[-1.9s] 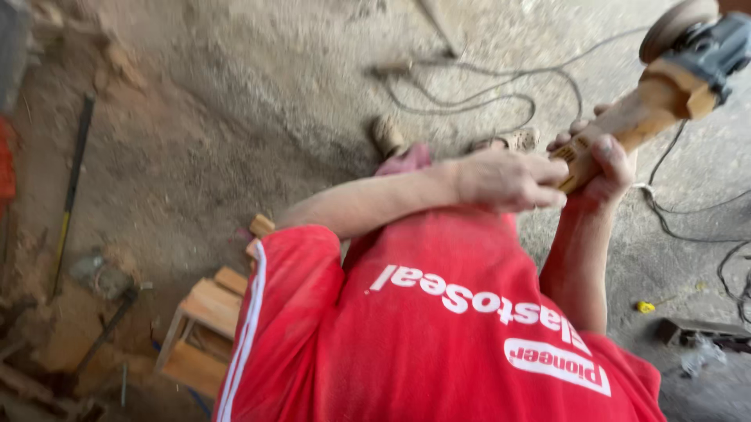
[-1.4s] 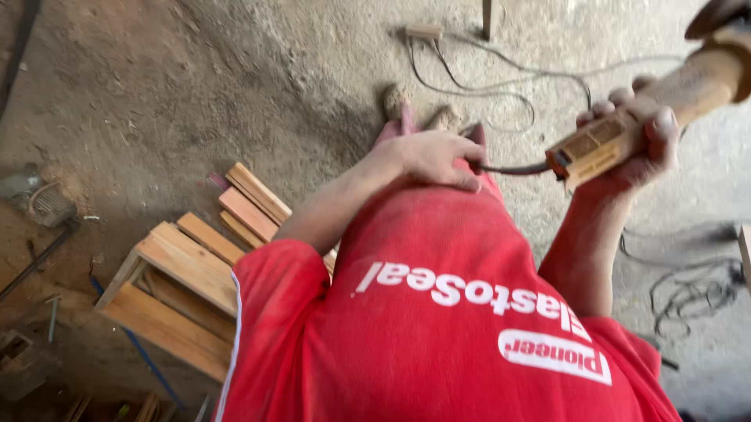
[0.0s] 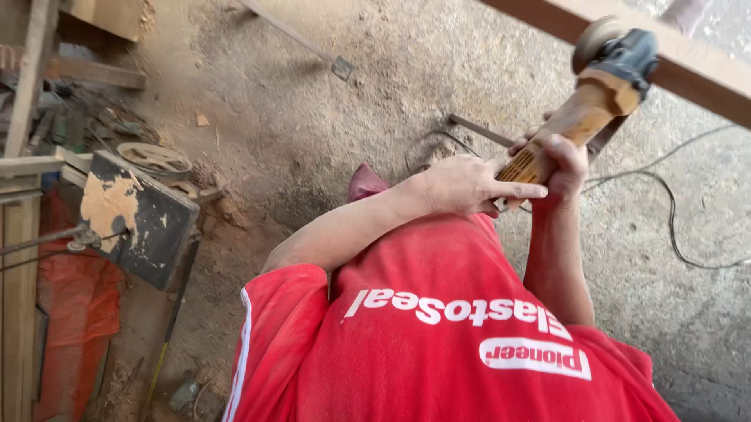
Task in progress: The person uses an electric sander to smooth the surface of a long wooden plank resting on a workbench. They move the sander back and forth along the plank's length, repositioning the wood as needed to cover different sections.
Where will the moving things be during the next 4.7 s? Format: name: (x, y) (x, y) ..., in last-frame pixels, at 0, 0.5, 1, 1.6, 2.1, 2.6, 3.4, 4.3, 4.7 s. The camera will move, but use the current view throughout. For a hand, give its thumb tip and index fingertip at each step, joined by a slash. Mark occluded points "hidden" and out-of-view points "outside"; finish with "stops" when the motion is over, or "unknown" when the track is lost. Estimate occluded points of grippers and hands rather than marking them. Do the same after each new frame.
yellow and black electric sander: (584, 111) (632, 127) (601, 124) (693, 174) outside outside (646, 144) (710, 199) (748, 235)
left hand: (495, 216)/(541, 194) (535, 209)/(578, 197) (521, 22)/outside (534, 35)/(531, 16) (519, 25)/(517, 4) (507, 25)/outside (521, 22)/outside (528, 22)/(526, 9) (491, 27)/outside
right hand: (559, 143)/(552, 119) (598, 154)/(594, 139) (573, 148)/(585, 129) (665, 183)/(673, 172) (732, 220)/(732, 208) outside (620, 162)/(629, 144) (687, 205)/(693, 193) (727, 236)/(731, 224)

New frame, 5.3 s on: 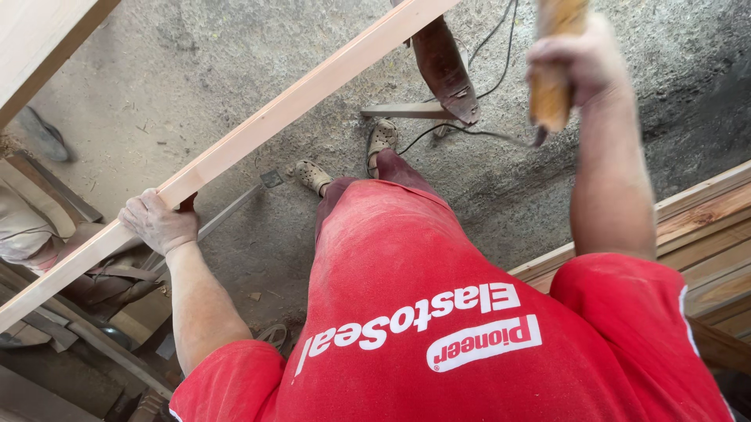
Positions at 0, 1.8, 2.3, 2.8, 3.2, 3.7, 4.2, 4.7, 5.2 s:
yellow and black electric sander: (561, 26) (335, 154) (288, 175) (254, 183) (300, 126) (259, 180) (355, 109) (386, 96) (422, 68)
left hand: (193, 197)/(158, 200) (228, 169)/(197, 152) unknown
right hand: (537, 51)/(544, 21) (339, 185)/(334, 159) (289, 203)/(288, 180) (261, 211)/(259, 187) (294, 159)/(305, 139) (260, 210)/(263, 182) (340, 138)/(348, 117) (376, 133)/(383, 108) (421, 100)/(415, 85)

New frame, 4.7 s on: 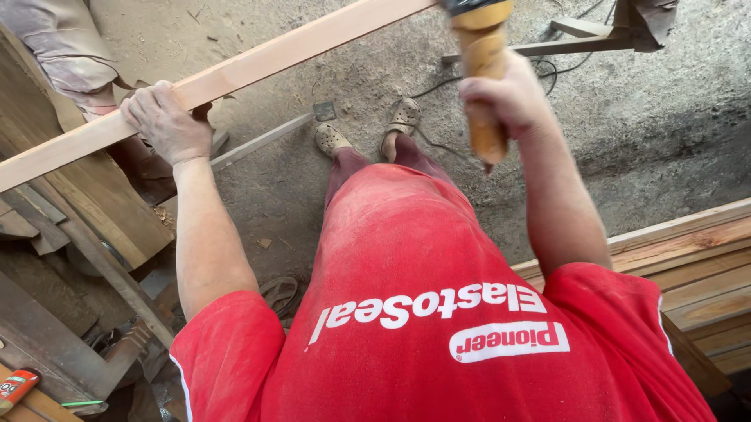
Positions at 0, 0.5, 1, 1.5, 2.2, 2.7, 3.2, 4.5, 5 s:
yellow and black electric sander: (483, 53) (531, 33) (439, 88) (337, 121) (347, 96) (443, 58) (400, 77) (380, 99) (376, 71)
left hand: (191, 110)/(172, 99) (192, 123)/(183, 106) (277, 91)/(253, 56) (228, 102)/(218, 76) (225, 100)/(213, 75) (214, 100)/(209, 79) (210, 101)/(209, 82) (196, 104)/(179, 69) (187, 110)/(179, 90)
right hand: (464, 89)/(470, 66) (518, 67)/(513, 50) (429, 121)/(429, 96) (339, 158)/(338, 127) (343, 130)/(347, 103) (423, 85)/(433, 67) (395, 113)/(399, 85) (372, 137)/(371, 108) (366, 107)/(373, 82)

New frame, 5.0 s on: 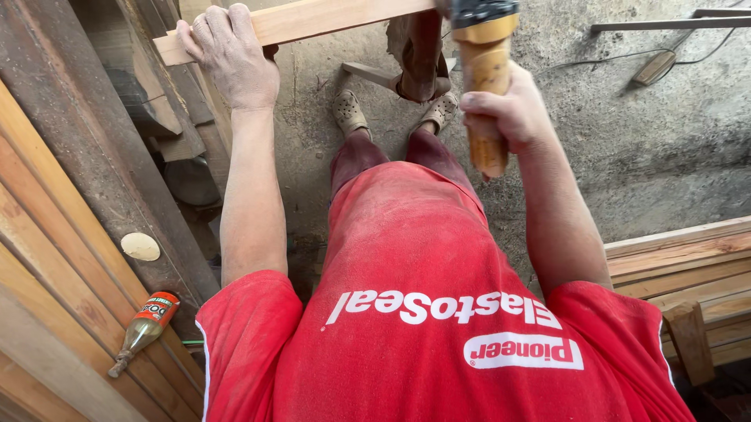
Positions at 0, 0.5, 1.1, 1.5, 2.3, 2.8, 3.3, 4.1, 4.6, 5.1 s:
yellow and black electric sander: (486, 64) (522, 56) (485, 63) (551, 53) (525, 69) (663, 40) (460, 90) (442, 92) (303, 122) (301, 115)
left hand: (238, 46)/(241, 21) (237, 49)/(230, 9) (231, 45)/(227, 3) (230, 41)/(228, 8) (229, 38)/(231, 11) (195, 55)/(182, 11) (252, 61)/(244, 62) (258, 66)/(253, 53) (250, 67)/(255, 60) (251, 64)/(257, 60)
right hand: (467, 100)/(473, 74) (501, 88)/(504, 68) (467, 97)/(472, 72) (532, 83)/(536, 65) (514, 103)/(513, 75) (638, 63)/(636, 43) (449, 125)/(451, 98) (423, 127)/(427, 106) (305, 160)/(305, 128) (297, 157)/(302, 123)

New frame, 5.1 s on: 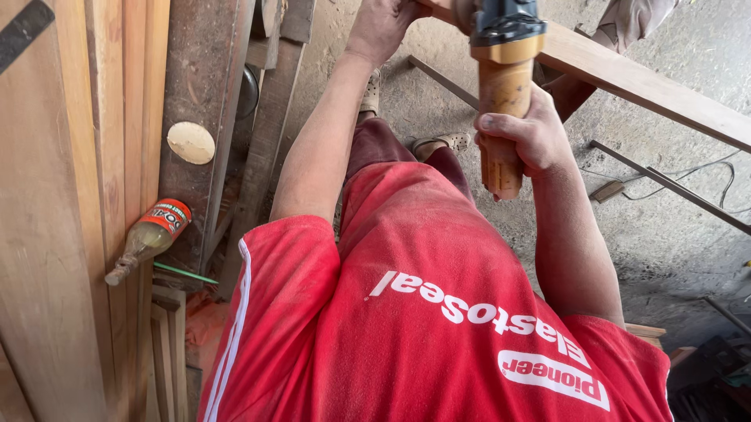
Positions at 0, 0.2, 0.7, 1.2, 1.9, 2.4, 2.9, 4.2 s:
yellow and black electric sander: (506, 84) (479, 83) (566, 118) (642, 134) (484, 86) (551, 114) (618, 144) (661, 189)
left hand: (421, 2)/(426, 2) (430, 13)/(436, 9) (423, 2)/(428, 2) outside (428, 9)/(435, 3) outside outside outside
right hand: (479, 121)/(486, 91) (462, 121)/(469, 88) (543, 146)/(543, 124) (622, 152)/(612, 134) (466, 117)/(471, 86) (533, 139)/(536, 117) (599, 159)/(596, 145) (653, 192)/(647, 181)

